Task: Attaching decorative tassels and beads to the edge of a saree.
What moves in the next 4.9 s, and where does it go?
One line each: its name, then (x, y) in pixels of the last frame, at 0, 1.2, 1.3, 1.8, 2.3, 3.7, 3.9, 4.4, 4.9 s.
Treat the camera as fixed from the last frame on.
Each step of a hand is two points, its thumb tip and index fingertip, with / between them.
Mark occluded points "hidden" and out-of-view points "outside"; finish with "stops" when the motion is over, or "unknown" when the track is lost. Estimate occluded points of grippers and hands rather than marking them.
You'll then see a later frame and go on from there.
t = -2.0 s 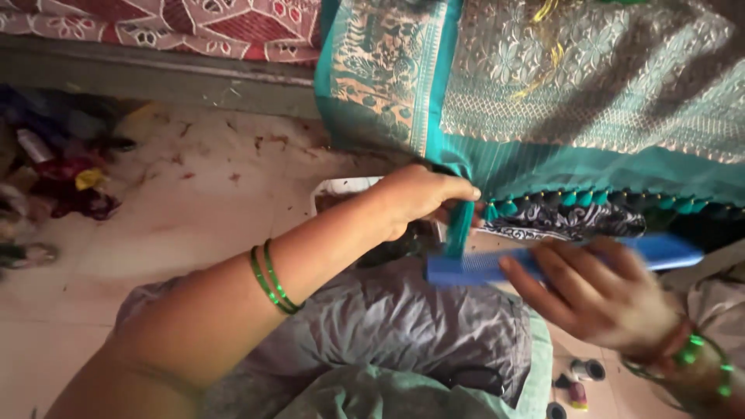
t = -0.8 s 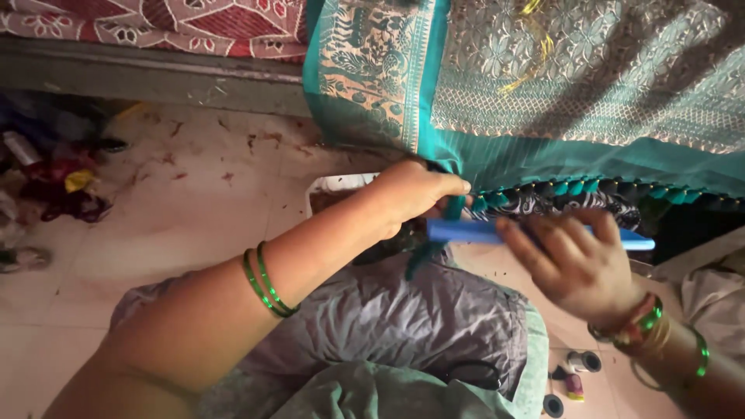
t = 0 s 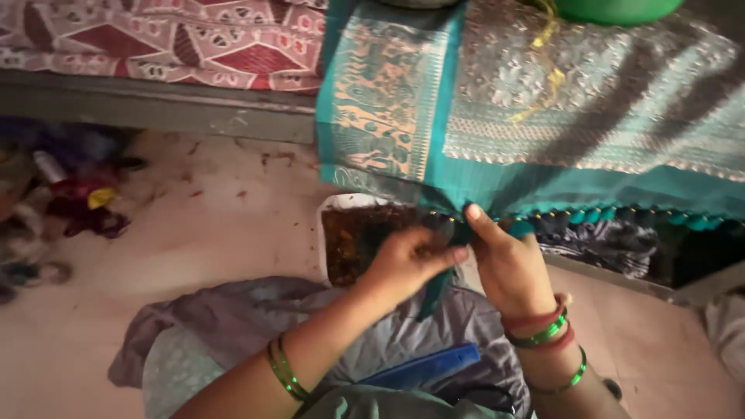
teal thread bundle with needle: (436, 287) (444, 238) (445, 239) (453, 247) (460, 253) (458, 251) (456, 251) (452, 247) (454, 240)
short gold thread strand: hidden hidden hidden hidden hidden (538, 126) (525, 159) hidden hidden
teal embroidered saree: (524, 122) (516, 115) (526, 131) (529, 114) (550, 112) (534, 111) (532, 111) (504, 108) (488, 112)
left hand: (458, 245)/(459, 239) (458, 245)/(450, 235) (457, 235)/(454, 228) (467, 232)/(456, 236) (476, 220)/(479, 227) (469, 220)/(475, 225) (466, 220)/(472, 227) (455, 211)/(466, 217) (450, 215)/(461, 218)
right hand: (476, 215)/(463, 224) (474, 217)/(464, 218) (472, 232)/(463, 231) (480, 212)/(469, 211) (474, 243)/(462, 236) (547, 129)/(551, 123) (535, 172)/(538, 171) (570, 282)/(547, 266) (494, 259)/(483, 232)

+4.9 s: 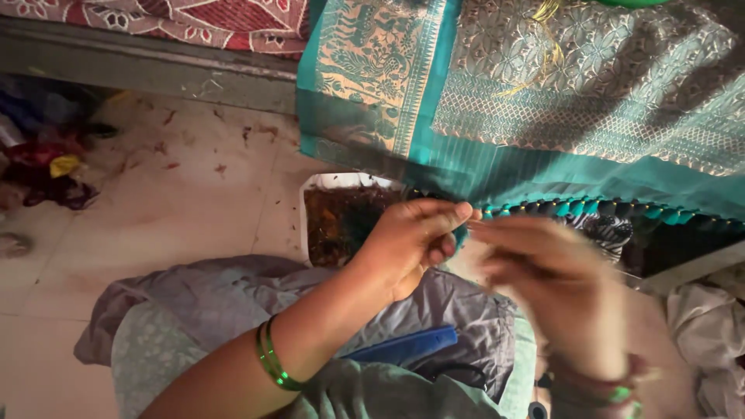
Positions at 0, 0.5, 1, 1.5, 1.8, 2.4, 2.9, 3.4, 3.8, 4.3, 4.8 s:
teal thread bundle with needle: (459, 237) (459, 227) (460, 229) (453, 234) (434, 262) (450, 223) (436, 244) (422, 264) (419, 219) (428, 246) (414, 221)
short gold thread strand: hidden hidden hidden (479, 248) (491, 228) hidden hidden (468, 226) (460, 213) (463, 211) (455, 211)
teal embroidered saree: (512, 102) (508, 105) (505, 106) (513, 106) (522, 120) (517, 123) (521, 122) (513, 116) (510, 106) stops
left hand: (457, 211)/(468, 215) (459, 204)/(471, 211) (458, 203)/(471, 209) (462, 210)/(472, 217) (475, 232)/(476, 236) (453, 223)/(455, 224) (452, 231)/(454, 213) (452, 222)/(457, 218) (452, 214)/(454, 210) (448, 210)/(451, 208) (449, 214)/(448, 209)
right hand: (503, 263)/(495, 233) (458, 278)/(468, 231) (477, 289)/(491, 261) (502, 260)/(499, 249) (516, 220)/(504, 210) (445, 204)/(434, 197) (454, 190)/(446, 187) (487, 222)/(491, 211) (470, 219)/(481, 196) (470, 221)/(487, 198) (490, 218)/(467, 208)

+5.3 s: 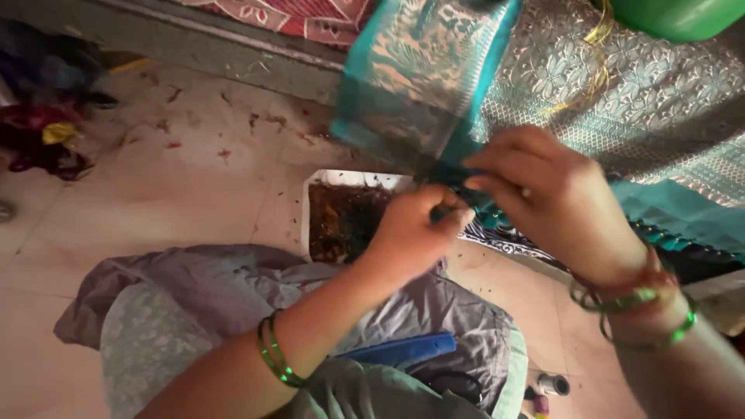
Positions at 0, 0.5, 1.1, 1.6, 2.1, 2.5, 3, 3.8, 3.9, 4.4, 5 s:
teal thread bundle with needle: (440, 214) (423, 258) (434, 242) (443, 229) (463, 232) (467, 220) (457, 228) (445, 238) (456, 232) (465, 230) (458, 235)
short gold thread strand: (471, 214) (474, 221) (473, 210) (471, 202) (484, 201) (474, 199) (459, 212) (464, 195) (463, 194) (463, 206) (480, 215)
teal embroidered saree: (547, 105) (542, 104) (554, 103) (539, 93) (547, 96) (546, 94) (536, 96) (533, 95) (534, 94) (538, 95) (547, 93)
left hand: (461, 217)/(459, 212) (459, 215)/(464, 207) (456, 214)/(463, 201) (466, 208)/(461, 196) (470, 201)/(459, 199) (467, 196)/(462, 191) (480, 210)/(471, 208) (464, 202)/(460, 205) (463, 205)/(457, 204) (473, 217)/(472, 216) (476, 234)/(486, 213)
right hand: (476, 178)/(475, 161) (498, 237)/(489, 228) (483, 182)/(468, 175) (485, 204)/(483, 200) (484, 203)/(480, 207) (482, 206)/(478, 206) (486, 208)/(490, 207) (488, 205)/(479, 188) (488, 206)/(476, 188) (498, 213)/(501, 203) (485, 221)/(485, 216)

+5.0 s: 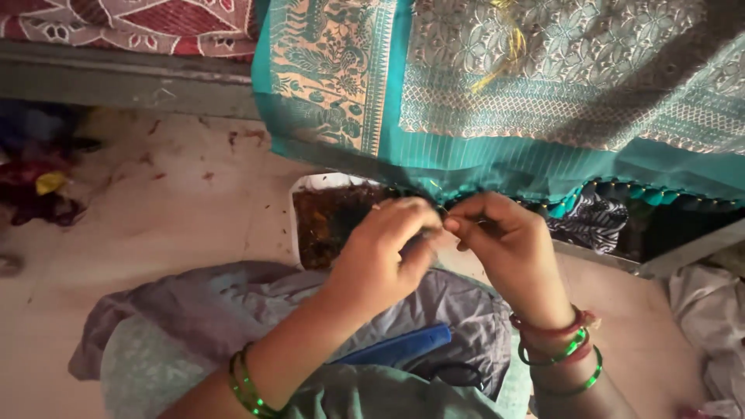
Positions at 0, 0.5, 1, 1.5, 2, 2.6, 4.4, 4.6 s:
black-handled scissors: (453, 376) (453, 376) (453, 376) (453, 376) (453, 376) (453, 376) (526, 300) (533, 296)
teal thread bundle with needle: (412, 246) (412, 246) (413, 246) (413, 246) (414, 216) (419, 243) (411, 245) (406, 251)
short gold thread strand: (445, 219) (438, 202) (446, 215) (430, 205) (439, 194) (452, 196) (435, 185) (428, 185)
teal embroidered saree: (480, 93) (480, 93) (477, 87) (479, 89) (484, 85) (491, 84) (499, 70) (498, 71)
left hand: (440, 239)/(445, 217) (420, 205)/(417, 199) (435, 207)/(432, 210) (421, 200)/(422, 202) (436, 209)/(427, 200) (430, 195)/(419, 192) (420, 185)/(414, 187) (412, 188)/(406, 188)
right hand: (453, 224)/(454, 219) (460, 211)/(452, 203) (450, 224)/(451, 209) (443, 204)/(450, 174) (453, 200)/(454, 190) (480, 203)/(487, 202) (542, 390)/(539, 372) unknown

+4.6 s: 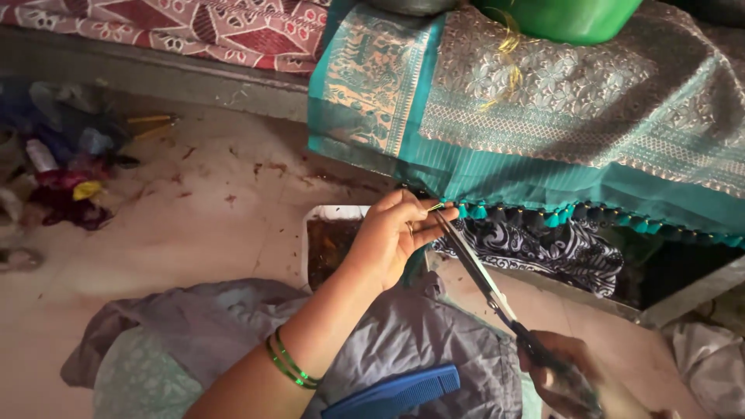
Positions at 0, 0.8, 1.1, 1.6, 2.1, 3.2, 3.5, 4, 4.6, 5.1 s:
black-handled scissors: (527, 323) (565, 297) (564, 289) (517, 255) (519, 271) (457, 394) stops
teal thread bundle with needle: (413, 265) (426, 235) (417, 252) (415, 254) (400, 259) (355, 300) (447, 253) (447, 276) (407, 262) (415, 276)
teal embroidered saree: (501, 111) (498, 119) (495, 122) (486, 121) (484, 130) (484, 130) (484, 130) (526, 137) (525, 141) (521, 137)
left hand: (420, 209)/(416, 209) (444, 199)/(445, 198) (445, 209)/(449, 212) (432, 221)/(440, 226) (413, 225)/(421, 228) (308, 302)/(319, 300) (397, 213)/(399, 196) (455, 215)/(466, 218) (418, 229)/(418, 222) (408, 223)/(412, 220)

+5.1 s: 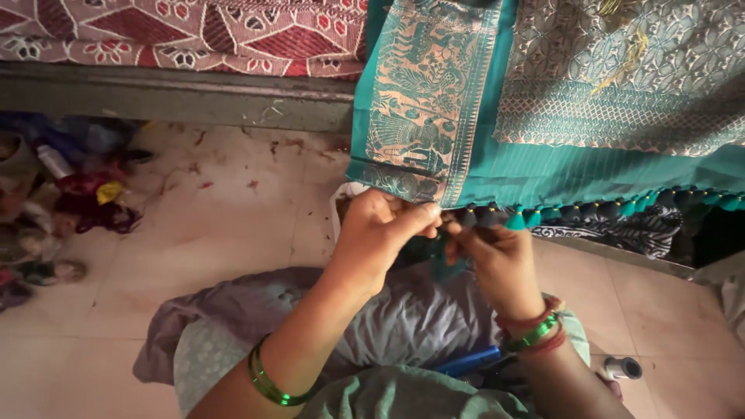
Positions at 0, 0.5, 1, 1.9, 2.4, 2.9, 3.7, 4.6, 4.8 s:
blue plastic comb: (468, 362) (468, 362) (468, 362) (468, 362) (468, 362) (468, 362) (468, 362) (514, 225) (507, 277)
teal thread bundle with needle: (443, 262) (412, 252) (415, 249) (436, 229) (534, 126) (481, 182) (422, 245) (423, 242) (415, 234)
teal embroidered saree: (565, 102) (563, 106) (563, 103) (557, 99) (558, 108) (574, 115) (520, 167) (562, 109) (561, 110)
left hand: (431, 210)/(436, 205) (423, 214)/(427, 216) (431, 201)/(439, 228) (433, 194)/(452, 197) (433, 191)/(448, 203) (443, 221)/(447, 209) (432, 192)/(423, 201) (435, 191)/(442, 200) (430, 190)/(440, 204)
right hand: (454, 227)/(449, 226) (442, 224)/(435, 220) (443, 221)/(437, 214) (500, 163)/(501, 167) (743, 36)/(713, 26) unknown

